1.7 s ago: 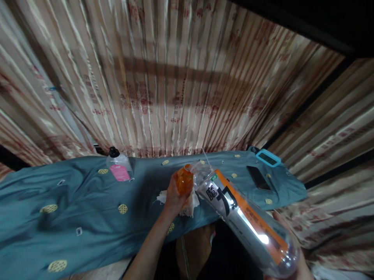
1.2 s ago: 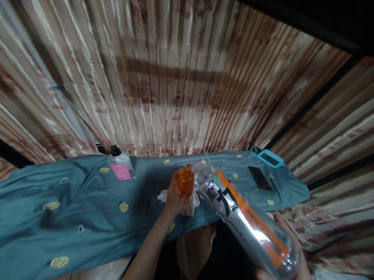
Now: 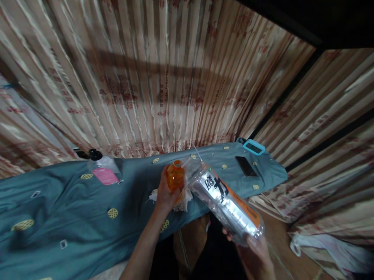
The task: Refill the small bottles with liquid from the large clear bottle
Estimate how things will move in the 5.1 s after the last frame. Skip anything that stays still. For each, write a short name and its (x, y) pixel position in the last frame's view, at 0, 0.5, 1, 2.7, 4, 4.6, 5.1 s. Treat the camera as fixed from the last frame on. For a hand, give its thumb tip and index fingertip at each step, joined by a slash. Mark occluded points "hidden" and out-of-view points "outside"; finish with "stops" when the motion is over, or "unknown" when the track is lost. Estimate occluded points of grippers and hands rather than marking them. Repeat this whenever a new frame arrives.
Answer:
large clear bottle with silver and orange label: (224, 202) (223, 205) (199, 215) (110, 202) stops
orange pump cap with dip tube: hidden hidden (203, 168) (203, 168) (206, 167) (244, 196) (228, 172)
left hand: (183, 184)/(169, 165) (184, 185)/(164, 164) (166, 203)/(142, 179) (128, 221)/(84, 211) (183, 191)/(161, 173) (183, 188)/(163, 171) (183, 189)/(164, 170)
right hand: (246, 234)/(240, 213) (256, 234)/(242, 217) (231, 235)/(215, 225) (196, 200)/(203, 191) (203, 166)/(205, 165) (247, 202)/(240, 191) unknown

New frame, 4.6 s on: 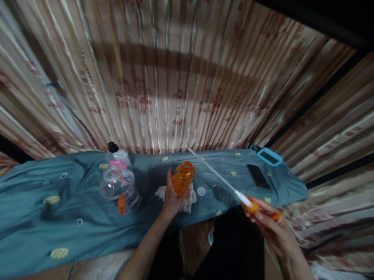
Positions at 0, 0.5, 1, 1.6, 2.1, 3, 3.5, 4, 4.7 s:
orange pump cap with dip tube: (251, 205) (236, 178) (219, 148) (186, 164) stops

